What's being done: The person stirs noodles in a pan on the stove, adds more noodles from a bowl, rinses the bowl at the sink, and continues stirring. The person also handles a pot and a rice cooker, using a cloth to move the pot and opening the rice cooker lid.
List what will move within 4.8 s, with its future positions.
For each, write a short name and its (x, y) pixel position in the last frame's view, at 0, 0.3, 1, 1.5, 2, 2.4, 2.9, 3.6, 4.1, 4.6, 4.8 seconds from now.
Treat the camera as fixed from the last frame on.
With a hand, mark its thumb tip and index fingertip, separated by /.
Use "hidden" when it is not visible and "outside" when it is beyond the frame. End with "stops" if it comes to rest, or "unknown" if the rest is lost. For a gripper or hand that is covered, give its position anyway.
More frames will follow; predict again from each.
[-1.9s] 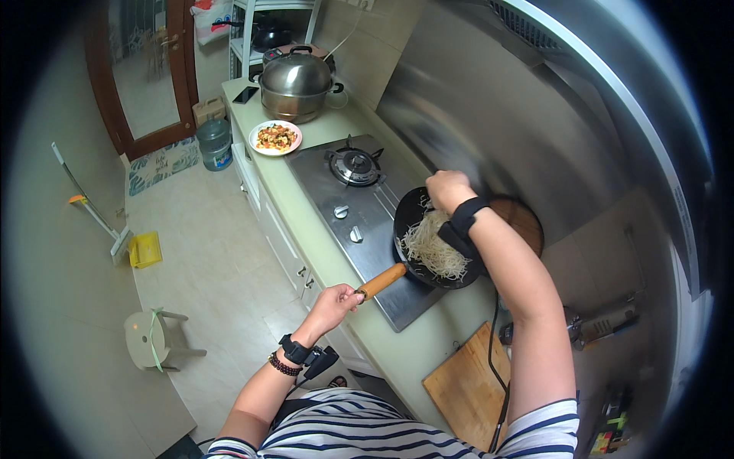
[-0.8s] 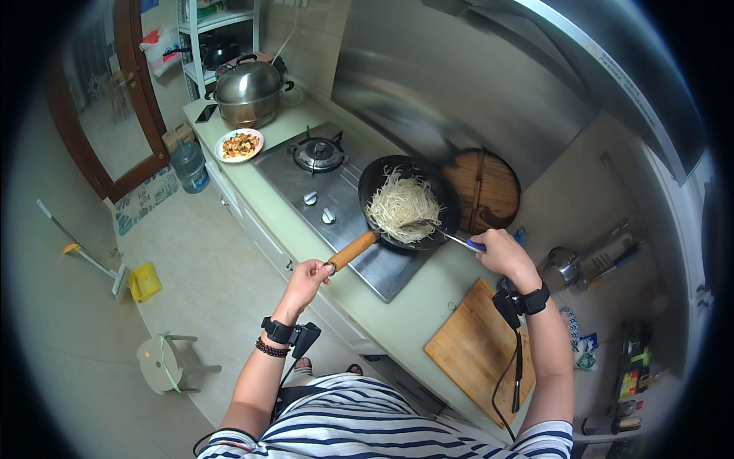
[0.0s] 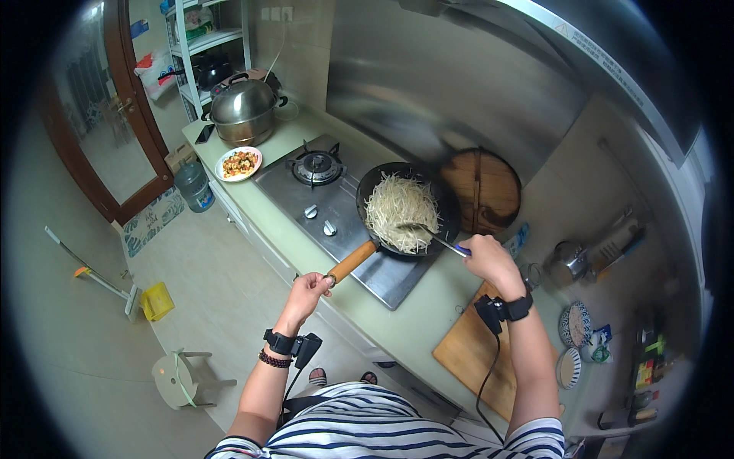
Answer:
metal spatula with blue handle: (437, 238) (432, 219) (470, 212) (475, 229) (478, 210) (445, 234) (449, 248) (445, 236) (421, 234) (420, 247) (419, 252)
right hand: (472, 256)/(462, 245) (458, 246)/(451, 232) (494, 243)/(491, 231) (514, 237)/(505, 226) (506, 228)/(502, 222) (463, 240)/(462, 244) (486, 283)/(481, 264) (461, 269)/(464, 250) (445, 273)/(440, 259) (440, 295)/(437, 275) (428, 299)/(440, 281)

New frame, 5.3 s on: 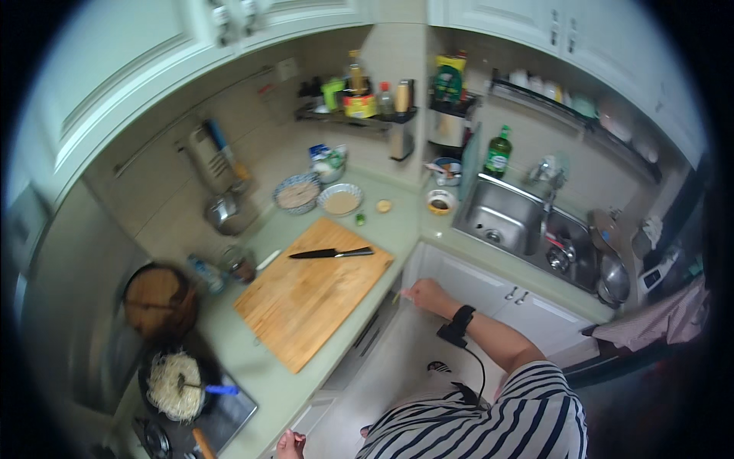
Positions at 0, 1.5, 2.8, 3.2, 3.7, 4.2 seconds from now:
green and white cloth: hidden outside hidden outside (120, 458) outside
left hand: (291, 435)/(297, 435) outside unknown
right hand: (404, 293)/(417, 301) outside outside/(99, 456) unknown

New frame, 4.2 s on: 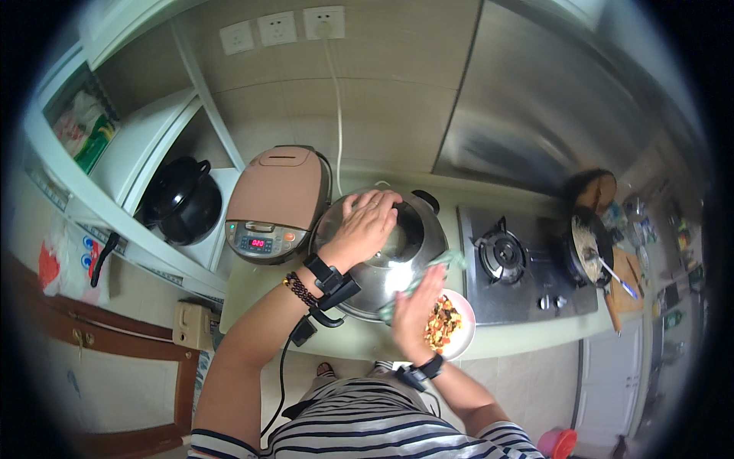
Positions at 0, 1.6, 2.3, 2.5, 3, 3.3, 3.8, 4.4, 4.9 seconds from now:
green and white cloth: (420, 285) (420, 277) (414, 304) (384, 319) (362, 302) (367, 284) (361, 240) (343, 284) (360, 309)
left hand: (391, 214)/(396, 200) (373, 189)/(378, 185) (380, 191)/(382, 185) (389, 196)/(392, 188) (392, 184)/(397, 173) (361, 252)/(358, 232) (360, 208)/(355, 191) (344, 278)/(320, 247) (365, 291)/(366, 289)
right hand: (396, 290)/(430, 269) (456, 268)/(429, 241) (393, 319)/(406, 304) (363, 327)/(365, 313) (363, 264)/(357, 254) (386, 205)/(389, 196) (391, 203)/(393, 195) (391, 202)/(393, 194) (384, 289)/(388, 256)

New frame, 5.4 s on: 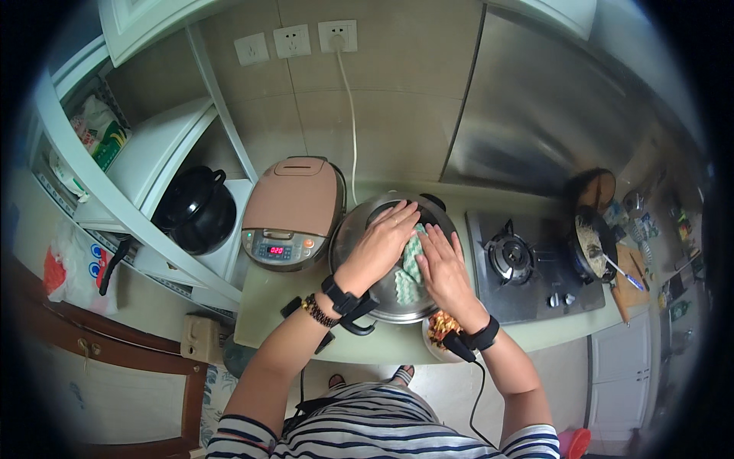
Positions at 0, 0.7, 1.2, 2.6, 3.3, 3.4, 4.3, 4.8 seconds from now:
green and white cloth: (411, 264) (452, 232) (447, 303) (350, 309) (297, 269) (301, 236) (345, 84) (363, 62)
left hand: (412, 232)/(416, 211) (408, 242)/(417, 220) (399, 236)/(411, 220) (397, 226)/(402, 214) (219, 194)/(224, 174) (213, 219)/(219, 207) (249, 245)/(244, 233) (244, 231)/(241, 220)
right hand: (421, 253)/(425, 228) (449, 222)/(443, 214) (445, 313)/(449, 306) (348, 326)/(349, 319) (316, 266)/(315, 252) (312, 232)/(309, 217) (345, 75)/(347, 56) (364, 45)/(359, 24)

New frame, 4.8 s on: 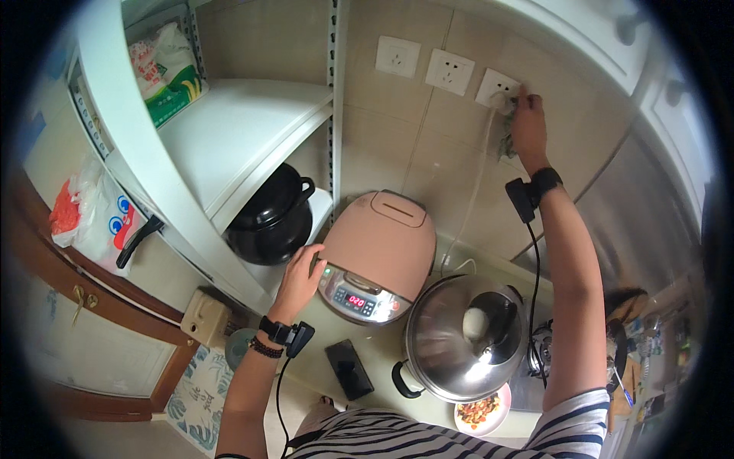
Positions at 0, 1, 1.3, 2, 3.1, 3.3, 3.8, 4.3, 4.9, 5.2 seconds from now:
green and white cloth: (507, 129) (356, 308) (387, 339) (382, 344) (371, 341) (394, 319) (416, 298) (403, 152) (439, 137) (438, 188)
pinkish-brown rice cooker lid: (382, 240) (382, 240) (382, 240) (382, 240) (390, 233) (391, 228) (391, 213) (430, 167) (427, 158) (421, 154)
left hand: (322, 262)/(320, 248) (364, 264)/(369, 239) (363, 279)/(370, 245) (358, 283)/(367, 244) (355, 237)/(356, 233) (349, 235)/(353, 229) (353, 214)/(358, 205) (401, 103)/(397, 111) (411, 99)/(408, 108) (376, 136)/(383, 134)
right hand: (515, 111)/(518, 87) (360, 340)/(349, 322) (399, 344)/(413, 317) (386, 345)/(399, 336) (376, 340)/(389, 332) (403, 325)/(414, 320) (432, 299)/(438, 296) (403, 159)/(410, 154) (433, 164)/(429, 151) (442, 193)/(434, 185)

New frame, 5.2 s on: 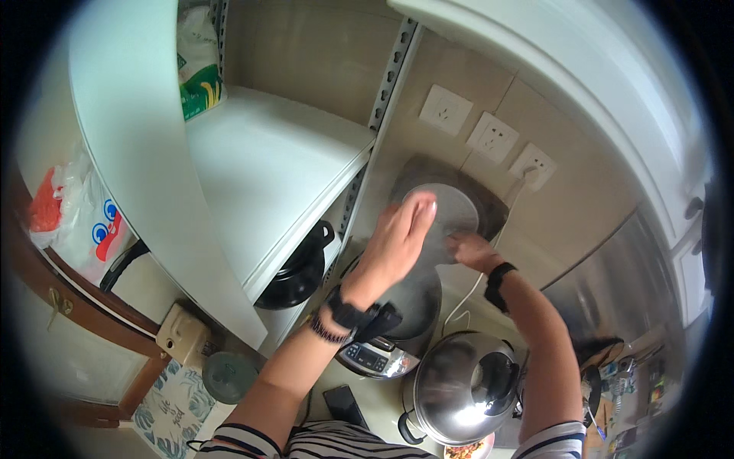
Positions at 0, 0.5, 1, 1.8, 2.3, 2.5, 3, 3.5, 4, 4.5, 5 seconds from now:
green and white cloth: (450, 243) (433, 242) (397, 216) (387, 239) (429, 270) (433, 283) (437, 333) outside outside outside (579, 445)
left hand: (427, 206)/(428, 199) (390, 385)/(394, 370) (397, 386)/(394, 375) (379, 390)/(378, 384) (372, 395)/(372, 391) (371, 397)/(372, 393) (355, 414)/(360, 408) outside/(364, 456) outside outside (576, 454)/outside
right hand: (454, 249)/(446, 240) (441, 261)/(438, 257) (399, 208)/(399, 204) (397, 253)/(394, 250) (433, 275)/(430, 264) (434, 284)/(434, 271) (438, 316)/(437, 305) outside outside outside (594, 441)/(602, 437)

